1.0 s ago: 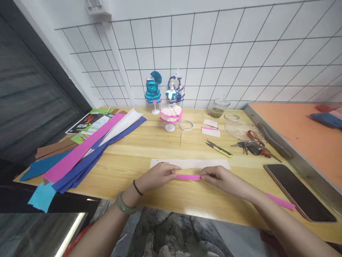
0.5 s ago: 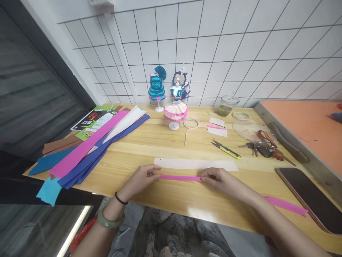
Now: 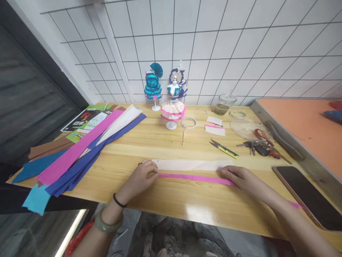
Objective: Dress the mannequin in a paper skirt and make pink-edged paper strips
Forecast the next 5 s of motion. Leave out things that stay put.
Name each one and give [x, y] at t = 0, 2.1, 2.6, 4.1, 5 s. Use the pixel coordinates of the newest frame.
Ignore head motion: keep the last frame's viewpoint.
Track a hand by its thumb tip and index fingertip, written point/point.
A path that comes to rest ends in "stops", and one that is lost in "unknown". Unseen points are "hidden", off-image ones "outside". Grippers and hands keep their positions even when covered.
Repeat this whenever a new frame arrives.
narrow pink paper strip: [222, 181] [218, 182] [217, 184] [213, 180] [213, 180]
left hand: [158, 173]/[158, 176] [156, 172]/[157, 177] [152, 176]/[152, 180] [151, 167]/[154, 162] [148, 169]/[152, 166]
right hand: [221, 171]/[227, 181] [243, 180]/[249, 181] [168, 179]/[167, 181] [176, 169]/[174, 173] [176, 168]/[175, 173]

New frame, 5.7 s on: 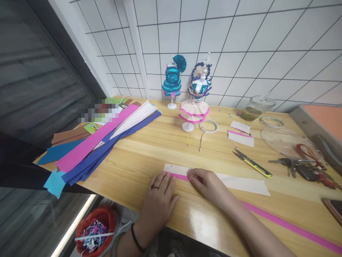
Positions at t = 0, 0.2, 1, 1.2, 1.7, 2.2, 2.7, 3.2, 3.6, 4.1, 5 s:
narrow pink paper strip: [240, 203] [241, 203] [235, 192] [232, 188] [235, 188] [234, 187] [236, 188] [242, 188] [241, 187] [241, 189] [236, 185]
right hand: [191, 177]/[189, 181] [195, 177]/[190, 177] [232, 187]/[228, 189] [239, 187]/[234, 191] [239, 186]/[249, 197] [239, 184]/[251, 195] [241, 186]/[249, 196] [254, 190]/[269, 201] [261, 187]/[275, 199] [276, 191]/[296, 206] [272, 189]/[287, 198]

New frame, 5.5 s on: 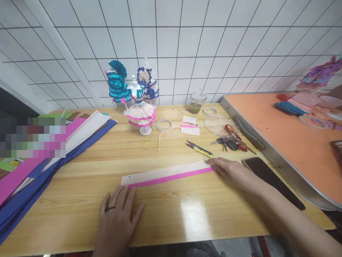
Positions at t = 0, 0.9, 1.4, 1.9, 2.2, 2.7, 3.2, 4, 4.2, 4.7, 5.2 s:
narrow pink paper strip: [189, 173] [189, 174] [188, 175] [183, 174] [183, 174] [184, 176] [186, 174] [186, 175] [185, 176] [187, 179] [189, 183]
left hand: [140, 204]/[134, 188] [138, 206]/[134, 189] [137, 206]/[133, 190] [137, 205]/[133, 190] [137, 204]/[133, 190] [137, 205]/[133, 191] [136, 206]/[133, 190] [130, 206]/[128, 187] [128, 204]/[127, 187] [127, 202]/[129, 187] [127, 201]/[130, 187]
right hand: [216, 168]/[207, 164] [218, 172]/[208, 166] [217, 173]/[208, 166] [206, 170]/[201, 159] [162, 205]/[154, 185] [189, 193]/[188, 175] [209, 187]/[209, 170] [211, 169]/[209, 169] [212, 171]/[212, 172] [217, 178]/[221, 181] [222, 187]/[217, 182]

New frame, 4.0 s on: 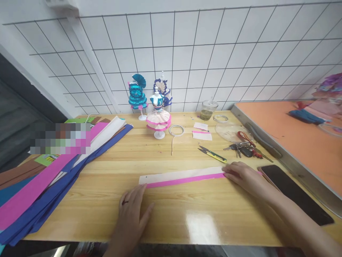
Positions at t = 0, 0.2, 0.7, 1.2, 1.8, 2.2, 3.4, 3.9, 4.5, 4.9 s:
narrow pink paper strip: [201, 178] [200, 179] [202, 181] [204, 185] [206, 189] [206, 191] [206, 186] [195, 172] [173, 153] [173, 161]
left hand: [148, 203]/[146, 186] [146, 202]/[145, 186] [146, 200]/[146, 186] [145, 199]/[146, 186] [146, 199]/[148, 188] [146, 200]/[148, 189] [184, 194]/[186, 182] [154, 177]/[157, 171] [135, 163]/[131, 164] [131, 168]/[129, 166]
right hand: [225, 174]/[223, 174] [227, 175]/[227, 177] [233, 182]/[237, 186] [239, 191]/[232, 187] [242, 195]/[235, 195] [246, 197]/[239, 197] [257, 191]/[248, 190] [236, 170]/[232, 172] [201, 149]/[198, 151] [207, 158]/[201, 158]

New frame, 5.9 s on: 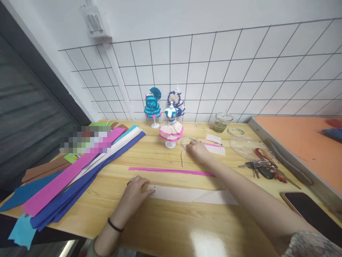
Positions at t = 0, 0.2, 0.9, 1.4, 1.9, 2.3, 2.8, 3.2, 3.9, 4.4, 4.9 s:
thin white tape roll: [188, 143] [197, 140] [248, 196] [248, 204] [242, 207] [240, 212] [230, 231] [219, 230] [225, 226] stops
left hand: [153, 189]/[151, 184] [154, 189]/[152, 188] [184, 224]/[179, 202] [185, 222]/[183, 228] [176, 235]/[184, 248] [180, 230]/[190, 235] [177, 226]/[178, 229] [166, 220]/[167, 220] [168, 214]/[167, 220] [163, 213]/[161, 219] [159, 209]/[155, 217]
right hand: [189, 148]/[189, 150] [195, 146]/[195, 147] [241, 215]/[237, 205] [240, 227]/[236, 214] [234, 227]/[229, 214] [235, 235]/[229, 217] [220, 238]/[211, 224] [202, 238]/[198, 230] [204, 234]/[211, 239] [205, 231]/[201, 224] [205, 233]/[205, 235]

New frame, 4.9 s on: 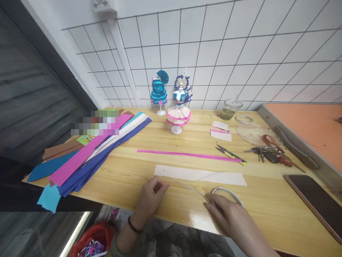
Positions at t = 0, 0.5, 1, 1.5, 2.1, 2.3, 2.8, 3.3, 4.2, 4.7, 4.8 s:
thin white tape roll: [226, 200] [231, 206] [239, 218] [224, 209] [212, 200] [212, 195] [219, 192] [220, 191] [221, 190] [233, 194] [235, 193]
left hand: [167, 183]/[163, 190] [182, 198]/[185, 188] [179, 198]/[177, 177] [169, 181]/[167, 182] [151, 175]/[151, 179] [150, 172]/[150, 177] [153, 172]/[152, 176] [152, 172]/[152, 175] [153, 172]/[150, 172] [152, 173]/[149, 167] [152, 173]/[148, 167]
right hand: [209, 203]/[208, 205] [222, 215]/[214, 214] [228, 212]/[223, 210] [214, 200]/[210, 201] [198, 189]/[202, 190] [199, 187]/[203, 184] [210, 189]/[200, 185] [212, 187]/[201, 182] [212, 186]/[201, 180] [227, 187]/[223, 183] [231, 187]/[225, 184]

